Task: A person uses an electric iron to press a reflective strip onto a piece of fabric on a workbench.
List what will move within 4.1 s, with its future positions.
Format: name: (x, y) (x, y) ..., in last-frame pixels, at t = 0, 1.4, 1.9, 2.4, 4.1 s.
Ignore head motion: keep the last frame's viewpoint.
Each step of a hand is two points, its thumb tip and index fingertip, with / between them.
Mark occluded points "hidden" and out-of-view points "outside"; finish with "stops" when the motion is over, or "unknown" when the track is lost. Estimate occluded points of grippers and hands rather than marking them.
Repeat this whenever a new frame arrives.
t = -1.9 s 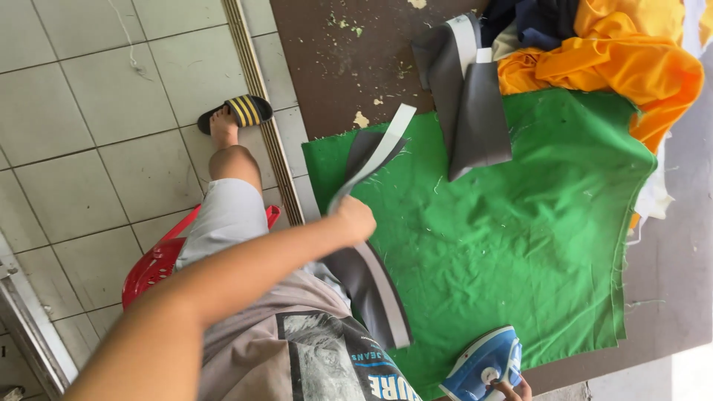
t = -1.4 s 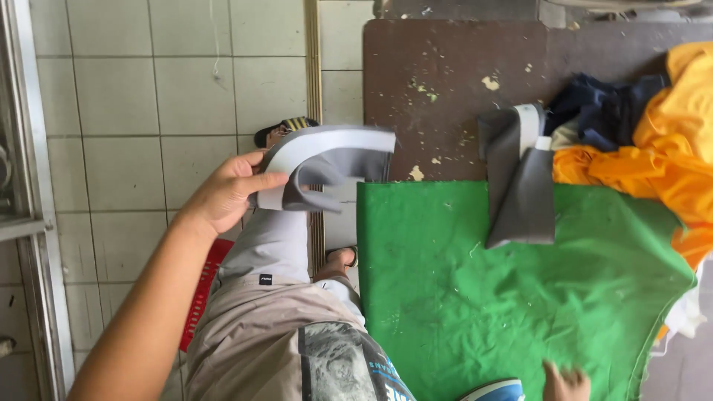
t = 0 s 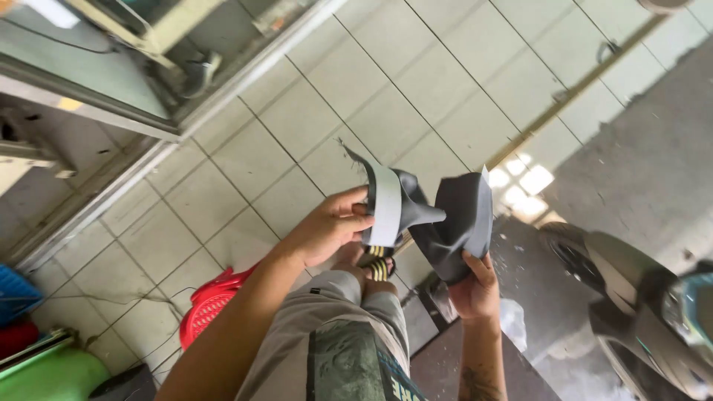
gray fabric piece with overhanging reflective strip: (388, 204) (415, 215) (409, 252) (409, 261) outside
gray fabric piece with reflective stripe: (459, 223) (422, 217) (423, 234) (512, 364) outside
left hand: (375, 219)/(389, 185) (383, 250)/(375, 225) (412, 292)/(416, 261) (471, 303)/(488, 294) outside
right hand: (463, 250)/(471, 224) (393, 275)/(402, 263) (421, 263)/(419, 262) (469, 392)/(473, 391) outside

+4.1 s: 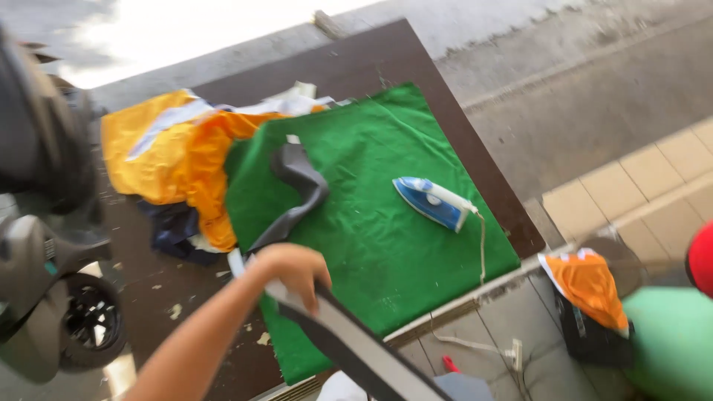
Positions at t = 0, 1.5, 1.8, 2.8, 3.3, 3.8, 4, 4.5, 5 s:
blue and white electric iron: (435, 203) (435, 203) (435, 203) (441, 331) (435, 327) (424, 335) (420, 326) (427, 333) (443, 343)
gray fabric piece with reflective stripe: (351, 340) (370, 215) (370, 215) (370, 215) (378, 208) (378, 276) stops
left hand: (313, 312)/(324, 298) (353, 188)/(336, 172) (392, 232)/(383, 201) unknown
right hand: outside (426, 258)/(428, 251) (436, 208)/(448, 187) (433, 347)/(442, 347) (428, 342)/(439, 339) (446, 346)/(441, 339) (441, 337)/(439, 330) (445, 349)/(442, 337) (463, 372)/(456, 356)

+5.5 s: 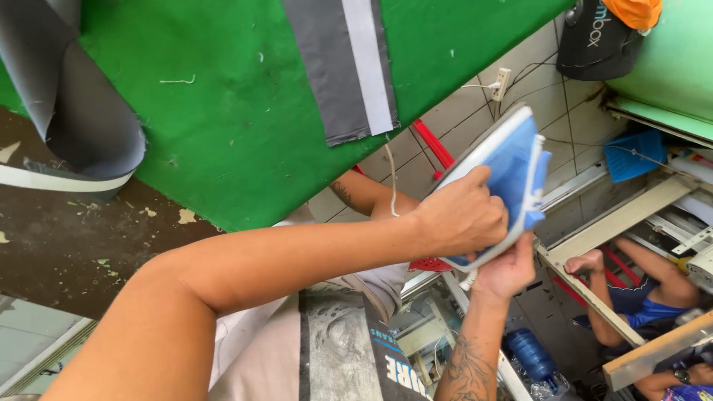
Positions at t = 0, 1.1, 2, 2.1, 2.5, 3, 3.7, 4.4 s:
blue and white electric iron: (501, 184) (532, 218) (614, 272) (612, 266) (554, 246) (523, 229) (467, 208) (396, 126)
left hand: (478, 247)/(477, 225) (512, 270)/(522, 266) (566, 309)/(563, 313) (570, 307)/(559, 306) (530, 254)/(525, 261) (504, 236)/(493, 241) (423, 162)/(424, 163) (349, 51)/(369, 13)
right hand: (523, 230)/(516, 208) (566, 262)/(564, 238) (620, 330)/(607, 296) (613, 327)/(599, 298) (575, 294)/(566, 264) (547, 270)/(541, 236) (469, 232)/(481, 223) (399, 158)/(410, 148)

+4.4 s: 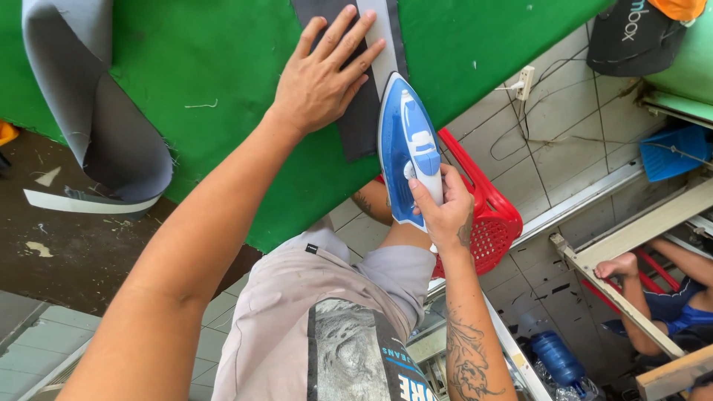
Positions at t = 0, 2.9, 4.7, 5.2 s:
blue and white electric iron: (410, 156) (401, 88) (437, 119) (392, 77)
right hand: (414, 181)/(426, 169) (404, 117)/(411, 124) (434, 149)/(441, 157) (393, 106)/(405, 121)

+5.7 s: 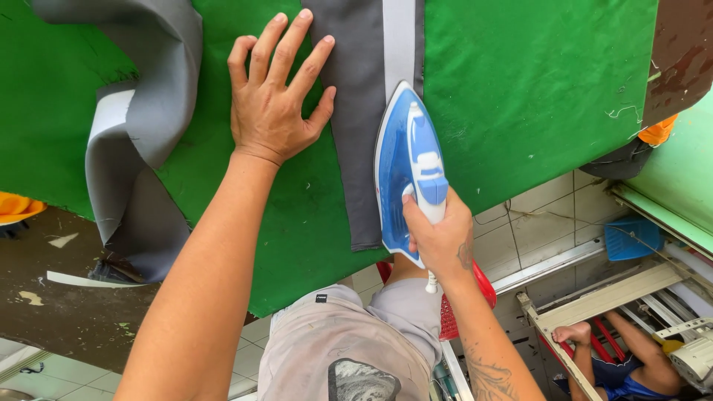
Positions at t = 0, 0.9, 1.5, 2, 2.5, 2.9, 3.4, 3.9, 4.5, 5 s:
blue and white electric iron: (410, 173) (415, 105) (423, 34) outside outside outside outside (428, 35) outside outside
left hand: (330, 83)/(330, 39) (329, 82)/(329, 38) (328, 80)/(328, 37) (326, 79)/(328, 36) (325, 78)/(325, 37) (324, 78)/(323, 37) (324, 78)/(324, 38) (322, 78)/(324, 34) (315, 74)/(321, 35) (315, 74)/(321, 37)
right hand: (407, 198)/(411, 208) (410, 128)/(419, 143) (416, 57)/(426, 71) outside outside outside outside (431, 50)/(440, 67) outside outside

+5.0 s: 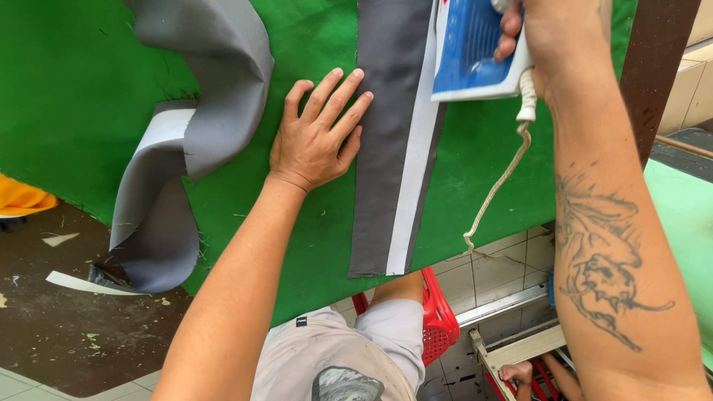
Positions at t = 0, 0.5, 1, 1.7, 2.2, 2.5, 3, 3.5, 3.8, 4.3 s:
blue and white electric iron: (485, 33) (463, 103) (472, 59) (597, 201) (521, 328) (520, 345) (513, 362) (427, 312) (424, 281) (431, 240)
gray fabric piece with reflective stripe: (398, 117) (398, 117) (398, 117) (398, 117) (382, 132) (376, 140) (367, 170) (376, 171) stops
left hand: (357, 121)/(369, 93) (356, 121)/(368, 93) (358, 122)/(369, 93) (381, 177)/(386, 157) (391, 270)/(386, 277) (379, 270)/(375, 274) (376, 318)/(372, 317) (377, 265)/(378, 263) (383, 175)/(396, 156) (382, 158)/(390, 133)
right hand: outside (464, 115)/(471, 129) (473, 67)/(480, 74) (595, 213)/(590, 227) (527, 337)/(525, 341) (521, 356)/(522, 359) (509, 372)/(510, 374) (423, 329)/(428, 334) (419, 296)/(421, 306) (428, 255)/(429, 267)

